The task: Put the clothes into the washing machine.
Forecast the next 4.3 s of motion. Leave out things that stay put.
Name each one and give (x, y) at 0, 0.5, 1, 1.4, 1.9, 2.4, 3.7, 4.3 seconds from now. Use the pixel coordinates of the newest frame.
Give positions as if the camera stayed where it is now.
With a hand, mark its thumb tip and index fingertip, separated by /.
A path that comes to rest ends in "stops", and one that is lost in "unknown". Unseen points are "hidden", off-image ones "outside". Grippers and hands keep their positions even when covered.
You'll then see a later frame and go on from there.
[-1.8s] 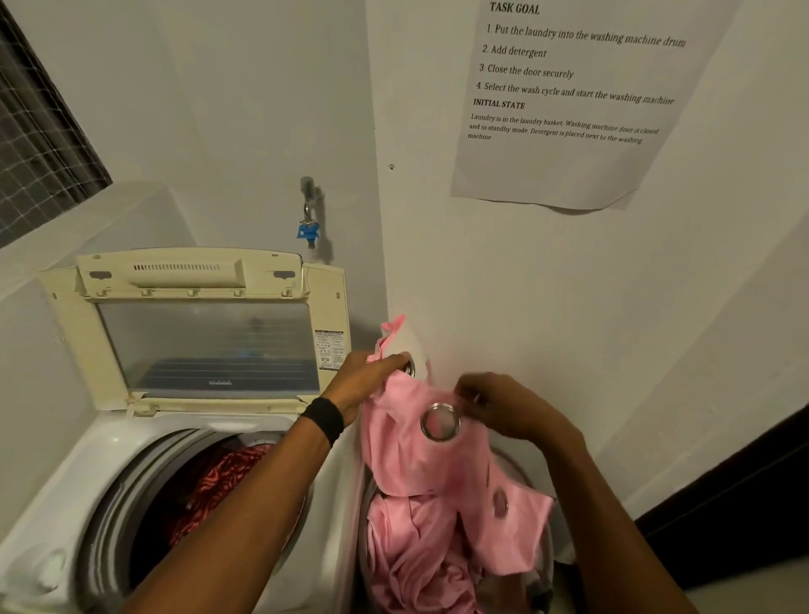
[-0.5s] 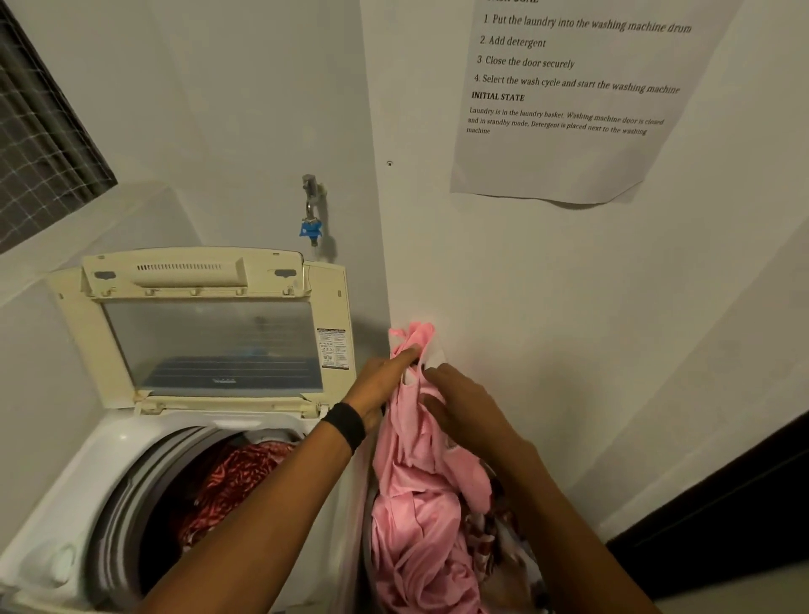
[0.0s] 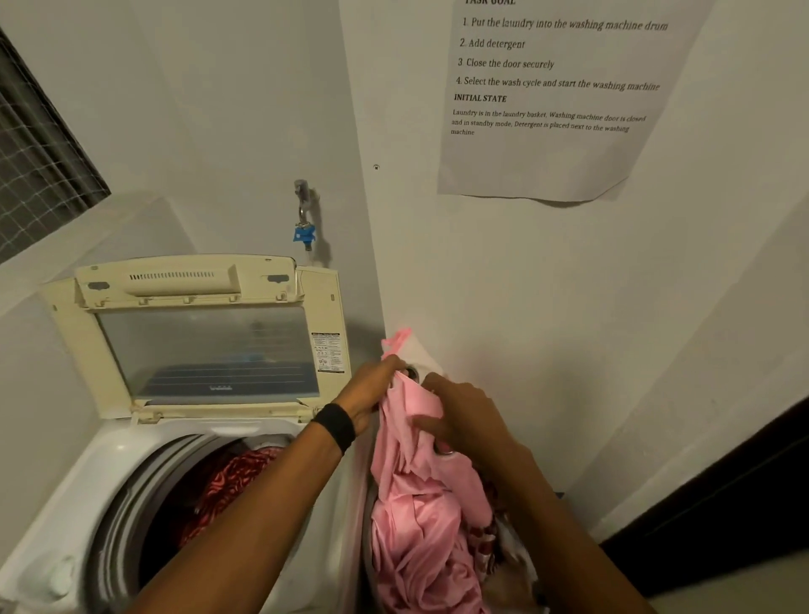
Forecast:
pink curtain with eyelets: (423, 487) (416, 483) (415, 480) (416, 475) (416, 489) (409, 440) (433, 450) (423, 466)
left hand: (404, 367)/(411, 378) (415, 374)/(417, 387) (402, 381)/(405, 389) (406, 360)/(408, 381) (439, 397)/(438, 385) (424, 292)/(431, 293) (382, 344)/(358, 338) (412, 344)/(396, 329)
right hand: (414, 415)/(422, 386) (429, 376)/(438, 382) (423, 377)/(441, 381) (456, 360)/(466, 359) (439, 354)/(434, 369) (402, 458)/(415, 429) (442, 402)/(448, 368) (415, 393)/(418, 334)

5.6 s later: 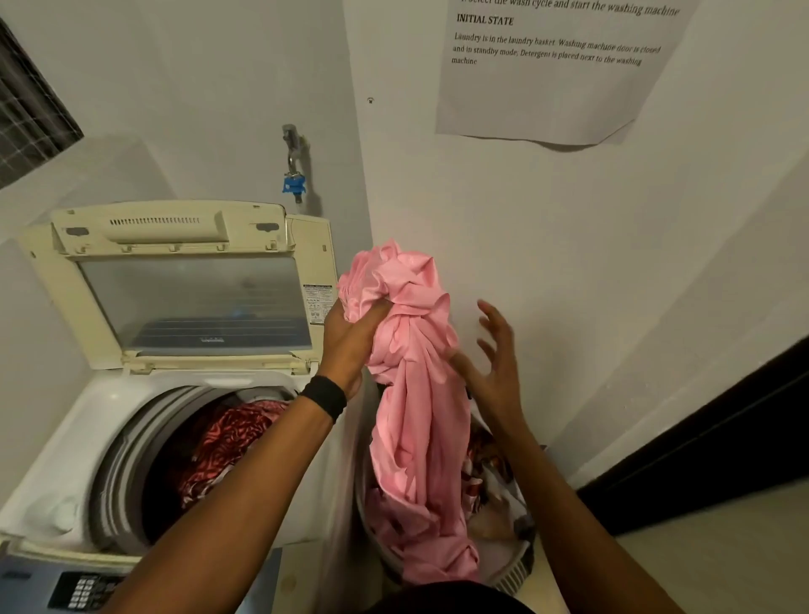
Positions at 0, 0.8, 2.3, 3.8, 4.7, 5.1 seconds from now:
pink curtain with eyelets: (417, 399) (424, 411) (425, 350) (174, 376) (238, 447) (246, 457)
left hand: (392, 300)/(377, 284) (401, 321)/(398, 298) (423, 321)/(403, 302) (181, 383)/(134, 361) (218, 420)/(199, 397) (228, 463)/(203, 434)
right hand: (441, 352)/(472, 310) (414, 301)/(428, 286) (416, 309)/(431, 266) (207, 338)/(209, 329) (235, 508)/(256, 492) (264, 471)/(266, 448)

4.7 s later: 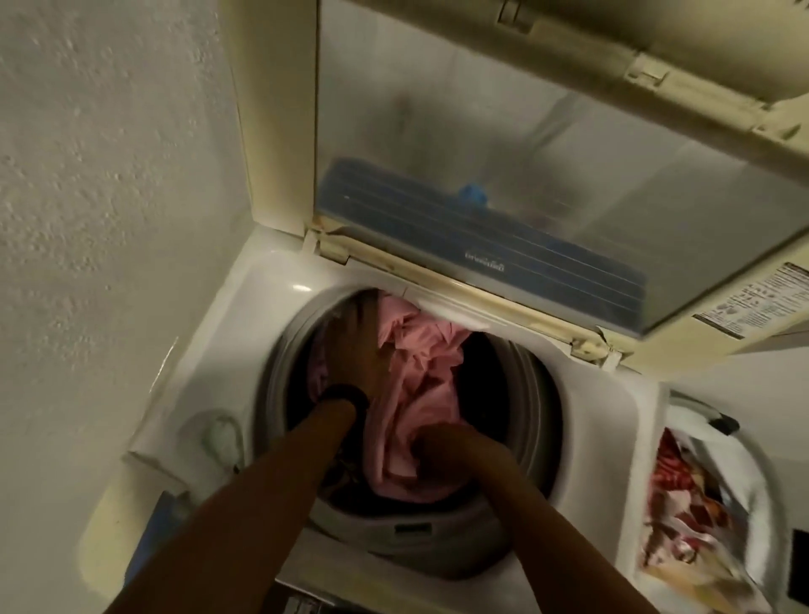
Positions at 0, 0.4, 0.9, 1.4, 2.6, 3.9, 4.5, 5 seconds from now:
pink curtain with eyelets: (411, 380) (401, 380) (411, 379) (413, 376) (469, 420) stops
red patterned curtain with eyelets: (683, 506) (683, 506) (683, 506) (683, 506) (677, 552) (669, 545) (648, 521) (620, 512)
left hand: (397, 340)/(371, 295) (392, 393)/(353, 333) (384, 428)/(400, 349) (407, 416)/(395, 344) (788, 522)/(771, 498) (779, 573)/(761, 581) (683, 530)/(650, 511) (637, 527)/(653, 552)
right hand: (411, 466)/(420, 438) (424, 409)/(420, 373) (396, 427)/(402, 398) (406, 423)/(417, 414) (780, 527)/(769, 495) (777, 535)/(708, 525) (751, 556)/(720, 550) (683, 501)/(696, 490)

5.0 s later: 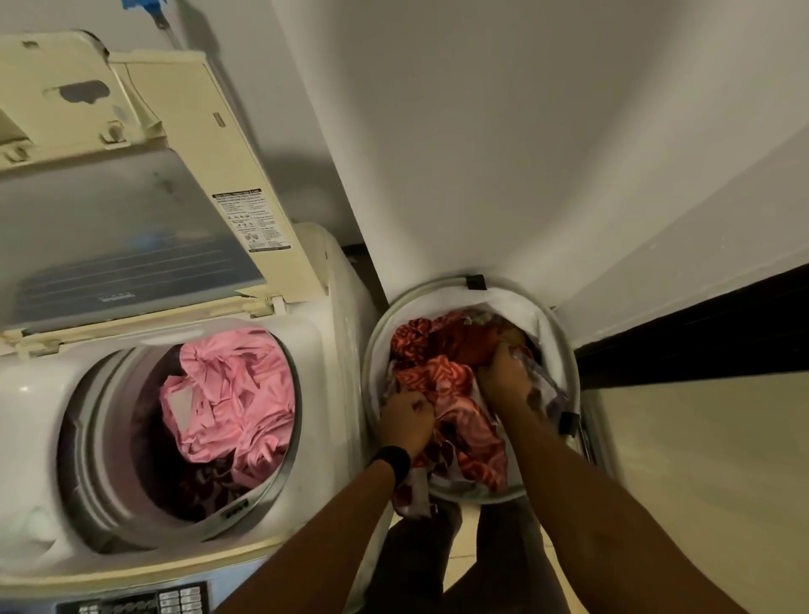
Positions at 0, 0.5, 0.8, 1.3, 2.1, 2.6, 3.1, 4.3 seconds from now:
red patterned curtain with eyelets: (449, 399) (444, 392) (446, 393) (465, 424) (452, 448) (448, 443) (441, 420) (442, 434)
left hand: (420, 407)/(421, 421) (427, 408)/(428, 420) (440, 402)/(442, 405) (469, 333)/(460, 303) (462, 260)/(427, 232) (446, 239)/(425, 229) (416, 199)/(395, 199) (460, 243)/(446, 263)
right hand: (478, 363)/(496, 347) (445, 343)/(460, 327) (455, 335)/(470, 321) (490, 307)/(475, 299) (494, 264)/(470, 209) (452, 312)/(491, 236) (488, 276)/(472, 282) (412, 310)/(403, 279)

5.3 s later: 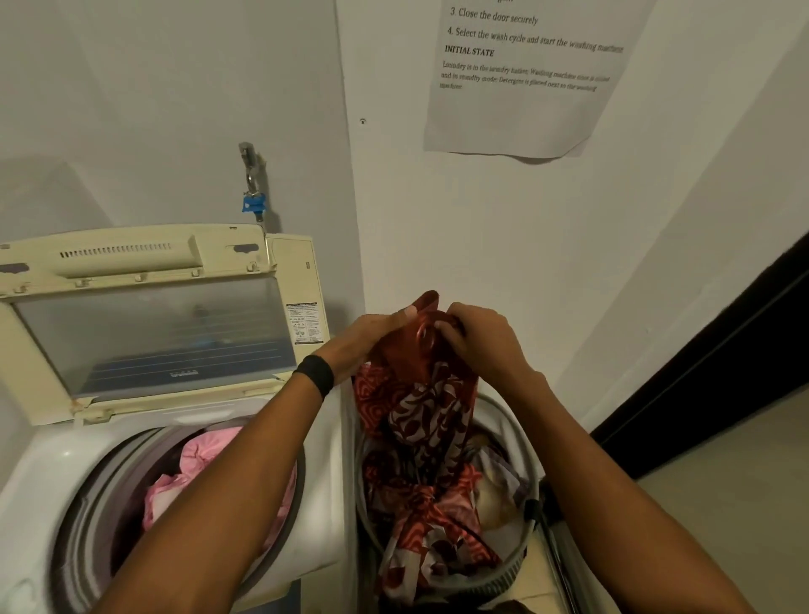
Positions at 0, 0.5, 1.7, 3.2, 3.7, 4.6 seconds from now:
left hand: (416, 313)/(421, 330) (403, 305)/(403, 316) (407, 310)/(404, 320) (423, 301)/(426, 327) (416, 326)/(405, 326) (428, 357)/(428, 340)
right hand: (440, 320)/(452, 330) (430, 354)/(433, 363) (443, 400)/(437, 377) (426, 317)/(435, 331) (417, 389)/(423, 356) (420, 338)/(435, 333)

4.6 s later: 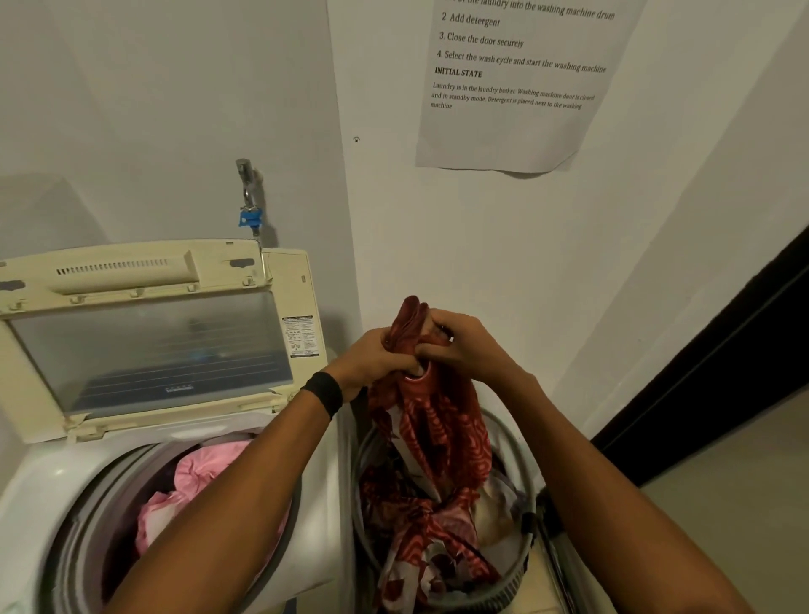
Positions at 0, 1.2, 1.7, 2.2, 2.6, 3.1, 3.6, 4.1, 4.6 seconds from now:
red patterned curtain with eyelets: (430, 462) (419, 469) (423, 451) (434, 438) (430, 453) (428, 431) (444, 419) (437, 403) (447, 378)
left hand: (422, 369)/(423, 353) (417, 345)/(413, 336) (444, 305)/(445, 303) (418, 307)/(396, 293) (429, 305)/(406, 295) (409, 278)/(376, 262) (434, 301)/(414, 288) (391, 295)/(380, 297) (392, 308)/(372, 303)
right hand: (415, 350)/(429, 345) (431, 345)/(432, 321) (406, 419)/(414, 397) (420, 319)/(438, 285) (402, 341)/(409, 280) (442, 426)/(442, 415) (459, 308)/(456, 297) (442, 365)/(473, 310) (477, 328)/(484, 294)

